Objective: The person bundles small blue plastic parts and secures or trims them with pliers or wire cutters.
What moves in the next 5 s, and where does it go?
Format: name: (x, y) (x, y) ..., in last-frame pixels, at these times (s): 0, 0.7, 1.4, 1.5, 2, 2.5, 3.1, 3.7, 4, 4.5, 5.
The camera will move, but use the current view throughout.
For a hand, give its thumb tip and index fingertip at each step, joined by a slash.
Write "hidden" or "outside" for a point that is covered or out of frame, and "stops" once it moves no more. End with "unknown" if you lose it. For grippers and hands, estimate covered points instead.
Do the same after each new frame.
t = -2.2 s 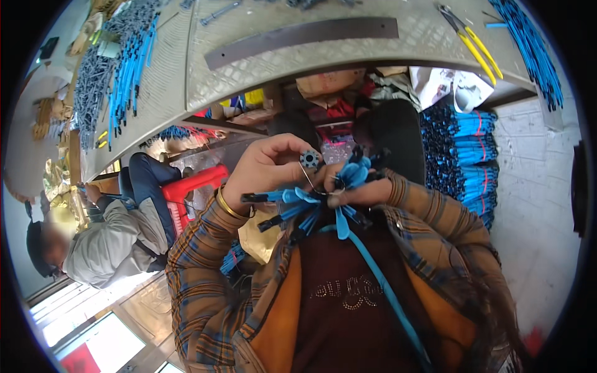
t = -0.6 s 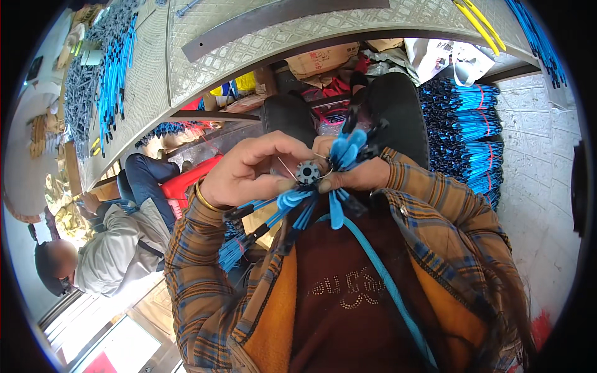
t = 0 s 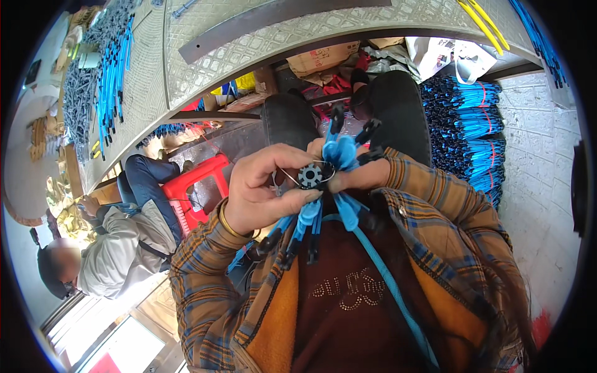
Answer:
blue rib assembly with gray hub: (319, 186) (326, 192) (329, 201) (330, 204) (325, 152) (270, 95) (284, 119) (285, 115) (279, 112) (270, 118) (275, 121)
left hand: (312, 196)/(308, 168) (320, 202)/(320, 176) (313, 219)/(313, 175) (316, 218)/(318, 157) (252, 113)/(227, 56) (279, 120)/(240, 97) (283, 132)/(275, 108) (293, 125)/(278, 101) (296, 120)/(283, 101) (290, 118)/(277, 108) (298, 123)/(273, 99)
right hand: (327, 191)/(307, 168) (334, 188)/(324, 172) (339, 202)/(310, 183) (331, 205)/(306, 186) (332, 164)/(312, 144) (272, 121)/(278, 94) (319, 111)/(299, 107) (304, 123)/(302, 118) (299, 123)/(300, 117) (312, 139)/(278, 107) (323, 123)/(285, 102)

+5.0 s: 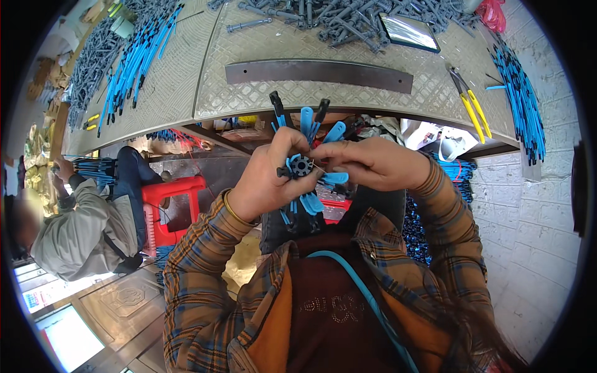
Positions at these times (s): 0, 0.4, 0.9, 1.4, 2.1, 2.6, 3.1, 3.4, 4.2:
blue rib assembly with gray hub: (301, 166) (302, 166) (302, 163) (282, 163) (303, 176) (306, 177) (307, 184) (298, 166) (299, 165)
yellow-handled cutting pliers: (468, 102) (468, 102) (468, 102) (459, 95) (364, 182) (364, 182) (361, 212) (360, 180) (356, 192)
left hand: (317, 172)/(305, 147) (319, 174)/(309, 156) (318, 171)/(310, 155) (299, 170)/(297, 162) (323, 198)/(333, 170) (328, 204)/(339, 173) (324, 210)/(337, 177) (320, 197)/(327, 165) (321, 194)/(323, 161)
right hand: (341, 178)/(315, 153) (334, 172)/(328, 160) (333, 171)/(330, 164) (457, 101)/(468, 97) (381, 209)/(368, 199) (383, 206)/(370, 194) (378, 225)/(360, 230) (375, 204)/(366, 168) (380, 198)/(368, 163)

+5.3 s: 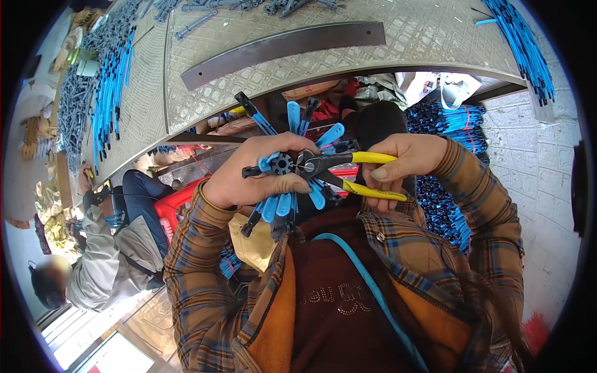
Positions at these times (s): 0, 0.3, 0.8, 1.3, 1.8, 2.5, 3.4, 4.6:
blue rib assembly with gray hub: (283, 165) (279, 165) (282, 156) (167, 142) (134, 116) (143, 100) stops
yellow-handled cutting pliers: (350, 173) (345, 175) (356, 171) (423, 99) (472, 38) stops
bunch of loose blue ribs with black tips: hidden hidden hidden hidden hidden outside (426, 27) (408, 90)
left hand: (309, 192)/(314, 153) (306, 193)/(311, 154) (309, 192)/(309, 156) (134, 132)/(152, 103) (121, 78)/(117, 74) outside outside (414, 38)/(414, 41)
right hand: (373, 174)/(369, 185) (364, 181)/(359, 192) (374, 188)/(376, 189) (428, 130)/(433, 111) (499, 46)/(502, 45) (503, 39)/(508, 42) (466, 41)/(470, 37) (435, 166)/(419, 150)

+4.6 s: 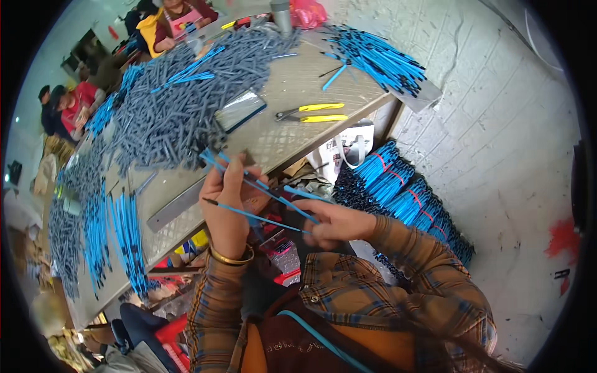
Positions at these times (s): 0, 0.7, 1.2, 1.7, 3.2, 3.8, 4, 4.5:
bunch of loose blue ribs with black tips: (257, 191) (264, 188) (232, 220) (236, 183) (239, 179) (227, 197) (222, 175) (231, 184)
left hand: (238, 163)/(244, 161) (243, 192)/(237, 183) (220, 218)/(225, 212) (210, 167)/(214, 154) (230, 160)/(233, 158) (228, 182)/(235, 167) (220, 152)/(217, 144) (215, 179)/(213, 167)
right hand: (307, 224)/(299, 220) (387, 67)/(390, 67) (380, 60)/(384, 61) (330, 129)/(330, 120) (346, 129)/(340, 122) (355, 82)/(352, 75) (335, 138)/(332, 130) (348, 95)/(349, 93)

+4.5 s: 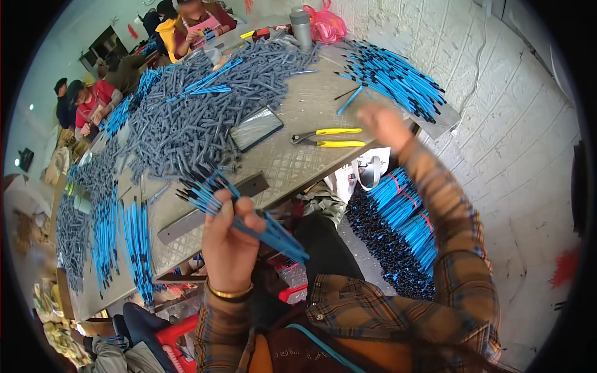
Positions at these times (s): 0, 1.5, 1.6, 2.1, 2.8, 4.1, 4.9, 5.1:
bunch of loose blue ribs with black tips: (243, 214) (224, 223) (222, 214) (243, 245) (229, 254) (204, 242) (193, 242) (196, 247)
left hand: (226, 209)/(225, 197) (207, 214)/(207, 207) (199, 211)/(200, 203) (234, 250)/(239, 234) (227, 258)/(233, 242) (204, 231)/(198, 223) (180, 242)/(181, 242) (185, 246)/(185, 245)
right hand: (364, 120)/(365, 117) (325, 219)/(308, 230) (337, 204)/(316, 208) (389, 97)/(394, 95) (394, 94)/(398, 91) (279, 240)/(279, 240) (274, 269)/(267, 253) (278, 268)/(270, 253)

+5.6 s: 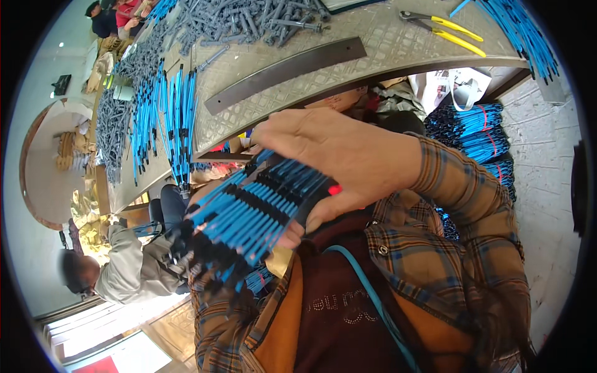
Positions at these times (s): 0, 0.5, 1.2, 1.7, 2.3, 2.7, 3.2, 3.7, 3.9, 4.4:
bunch of loose blue ribs with black tips: (250, 213) (242, 246) (242, 115) (262, 108) (262, 99) (263, 104) stops
thin metal wire: hidden hidden hidden hidden (262, 67) (250, 78) (251, 80) (241, 87) (238, 78) (234, 89)
left hand: (231, 209)/(250, 186) (235, 198)/(248, 181) (261, 127)/(270, 115) (280, 133)/(282, 114) (277, 104)/(282, 91) (282, 109)/(285, 97) (281, 112)/(285, 100) (287, 115)/(288, 102) (276, 112)/(280, 97) (271, 114)/(277, 100)
right hand: (314, 217)/(260, 136) (324, 218)/(288, 166) outside/(315, 5) outside (287, 56)/(270, 52) (285, 74)/(264, 67) (291, 77)/(269, 71) (277, 95)/(248, 77) (276, 92)/(246, 70) (276, 92)/(246, 82)

